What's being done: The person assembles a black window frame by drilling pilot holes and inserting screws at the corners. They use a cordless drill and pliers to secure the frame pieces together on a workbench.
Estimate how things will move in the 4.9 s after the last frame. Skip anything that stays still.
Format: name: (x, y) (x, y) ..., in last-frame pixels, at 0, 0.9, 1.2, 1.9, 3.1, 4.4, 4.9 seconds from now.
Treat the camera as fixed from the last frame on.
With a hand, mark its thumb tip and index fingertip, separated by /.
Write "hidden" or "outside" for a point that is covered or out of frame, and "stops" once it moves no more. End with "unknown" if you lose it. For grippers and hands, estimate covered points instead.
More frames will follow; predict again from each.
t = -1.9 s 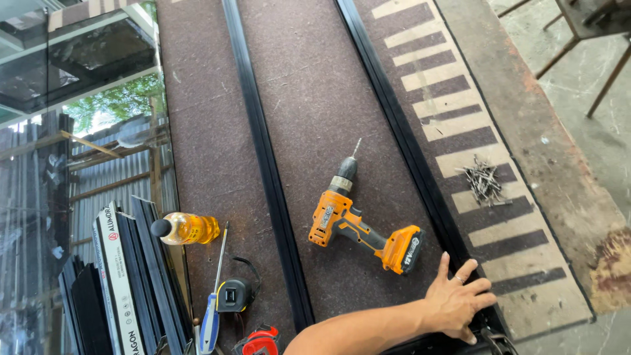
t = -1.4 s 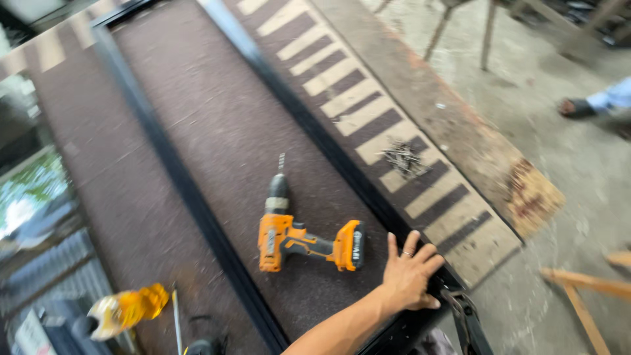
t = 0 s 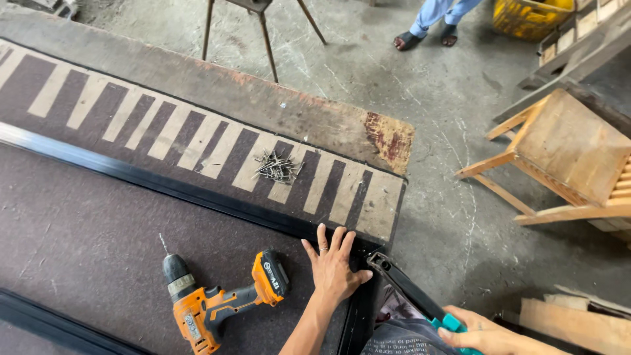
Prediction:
hand riveter with teal grips: (422, 301) (417, 298) (424, 301) (445, 308) (457, 316) (457, 187) (438, 179)
black aluminium window frame: (182, 261) (182, 261) (182, 261) (182, 261) (182, 261) (273, 250) (295, 260)
left hand: (371, 277)/(353, 232) (369, 276)/(354, 232) (374, 278)/(357, 232) (385, 272)/(370, 229) (390, 270)/(376, 223) (408, 277)/(399, 257) (392, 288)/(387, 282)
right hand: (446, 337)/(433, 324) (449, 339)/(430, 295) (457, 348)/(446, 292) (464, 350)/(456, 325) (460, 349)/(458, 337) (459, 229)/(464, 212) (421, 241)/(419, 232)

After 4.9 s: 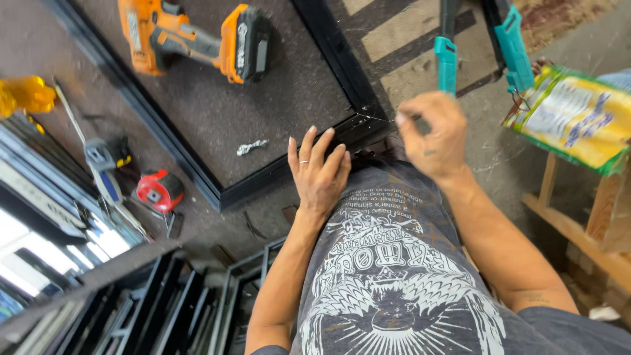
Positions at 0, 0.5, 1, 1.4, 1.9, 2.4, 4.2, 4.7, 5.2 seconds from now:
orange cordless drill: (177, 37) (177, 37) (177, 37) (177, 37) (177, 37) (177, 37) hidden (257, 221) (237, 219)
black aluminium window frame: (232, 89) (233, 112) (234, 131) (229, 128) (225, 140) (217, 140) (205, 93) stops
left hand: (344, 154)/(341, 146) (306, 181)/(286, 167) (289, 188)/(266, 176) (222, 218)/(183, 210) (224, 220)/(192, 215) (216, 222)/(186, 220) (226, 220)/(203, 215) (228, 218)/(204, 213) (229, 215)/(207, 210)
right hand: (402, 112)/(406, 99) (360, 111)/(367, 92) (343, 110)/(357, 94) (352, 111)/(354, 83) (369, 95)/(371, 74) (365, 94)/(363, 67) unknown

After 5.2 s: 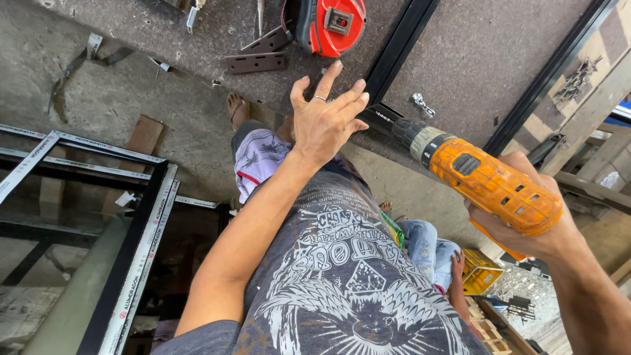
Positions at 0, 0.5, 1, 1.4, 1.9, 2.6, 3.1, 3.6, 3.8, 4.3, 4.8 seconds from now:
orange cordless drill: (485, 181) (476, 190) (471, 191) (471, 188) (465, 180) (505, 171) (489, 161) (468, 184) (467, 187) (481, 166) (479, 157)
right hand: (470, 203)/(481, 183) (470, 201)/(477, 169) (476, 203)/(476, 163) (468, 195)/(472, 159) (463, 195)/(469, 158) (499, 204)/(505, 167) (477, 186)/(483, 157) (476, 194)/(474, 159) (475, 197)/(474, 163) (489, 188)/(487, 148) (488, 186)/(479, 148)

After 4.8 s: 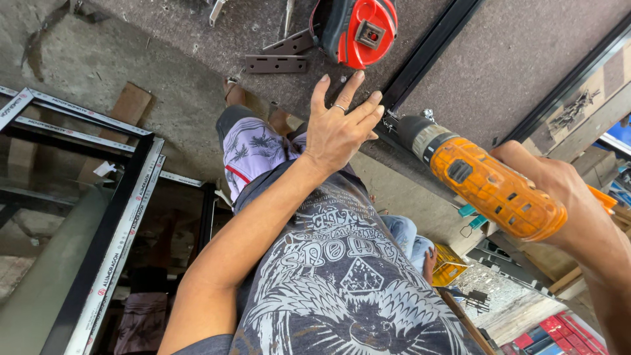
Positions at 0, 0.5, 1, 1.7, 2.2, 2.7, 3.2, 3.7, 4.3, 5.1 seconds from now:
orange cordless drill: (488, 183) (486, 178) (571, 202) (537, 44) (543, 75) stops
hand riveter with teal grips: (473, 215) (473, 215) (473, 215) (473, 215) (473, 215) (473, 215) (473, 215) (473, 215) (473, 215) (512, 224)
small metal blind rivet: hidden hidden hidden hidden (549, 162) (425, 156) (405, 124) (404, 118) stops
left hand: (374, 136)/(380, 110) (375, 136)/(379, 109) (377, 136)/(382, 109) (368, 145)/(373, 119) (367, 138)/(375, 112) (399, 145)/(402, 116) (401, 136)/(404, 109) (401, 131)/(405, 104) (402, 132)/(406, 104) (397, 134)/(406, 108)
right hand: (493, 212)/(490, 175) (478, 202)/(486, 169) (470, 192)/(490, 154) (530, 106)/(569, 90) (560, 174)/(567, 175) (451, 167)/(462, 167) (428, 127)/(437, 129) (426, 123)/(433, 124) (436, 149)/(468, 134) (550, 220)/(561, 212)

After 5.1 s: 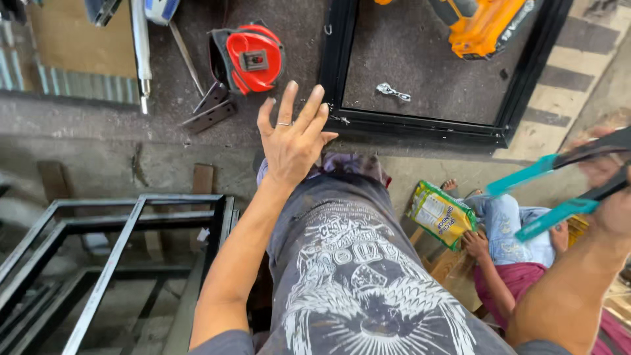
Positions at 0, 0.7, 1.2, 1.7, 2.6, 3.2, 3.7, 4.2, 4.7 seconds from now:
hand riveter with teal grips: (572, 179) (396, 177) (381, 148) (377, 151) (371, 176) (376, 187) (367, 183) (373, 180) (368, 192)
left hand: (333, 137)/(324, 113) (326, 134)/(319, 110) (323, 131)/(315, 107) (320, 123)/(314, 101) (322, 123)/(318, 100) (321, 121)/(318, 98) (321, 119)/(316, 99) (320, 120)/(314, 99) (317, 124)/(312, 102)
right hand: (603, 160)/(625, 143) (381, 181)/(395, 134) (378, 172)/(396, 134) (354, 155)/(379, 133) (368, 225)/(374, 208) (395, 247)/(397, 189) (376, 223)/(385, 195) (385, 243)/(397, 185) (369, 235)/(379, 191)

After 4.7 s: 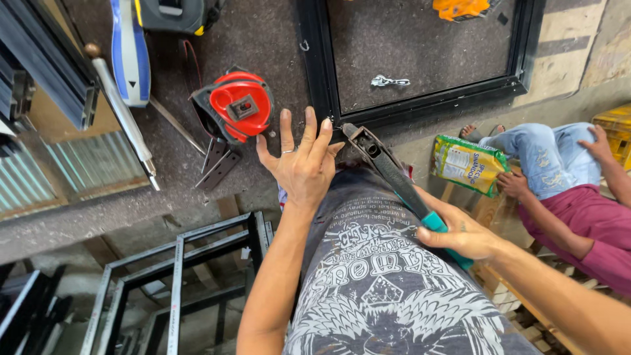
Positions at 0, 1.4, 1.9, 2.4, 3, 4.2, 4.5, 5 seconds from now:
hand riveter with teal grips: (402, 187) (400, 169) (404, 173) (406, 181) (393, 174) (396, 169) (437, 171) outside
left hand: (337, 140)/(327, 121) (341, 137)/(332, 118) (343, 138)/(333, 117) (349, 139)/(333, 117) (348, 134)/(328, 105) (349, 133)/(336, 108) (350, 133)/(336, 108) (363, 140)/(315, 100)
right hand: (419, 235)/(414, 185) (416, 215)/(415, 186) (443, 227)/(436, 176) (421, 223)/(407, 189) (416, 212)/(415, 187) (422, 210)/(424, 193) (444, 215)/(444, 198) (559, 164)/(582, 145)

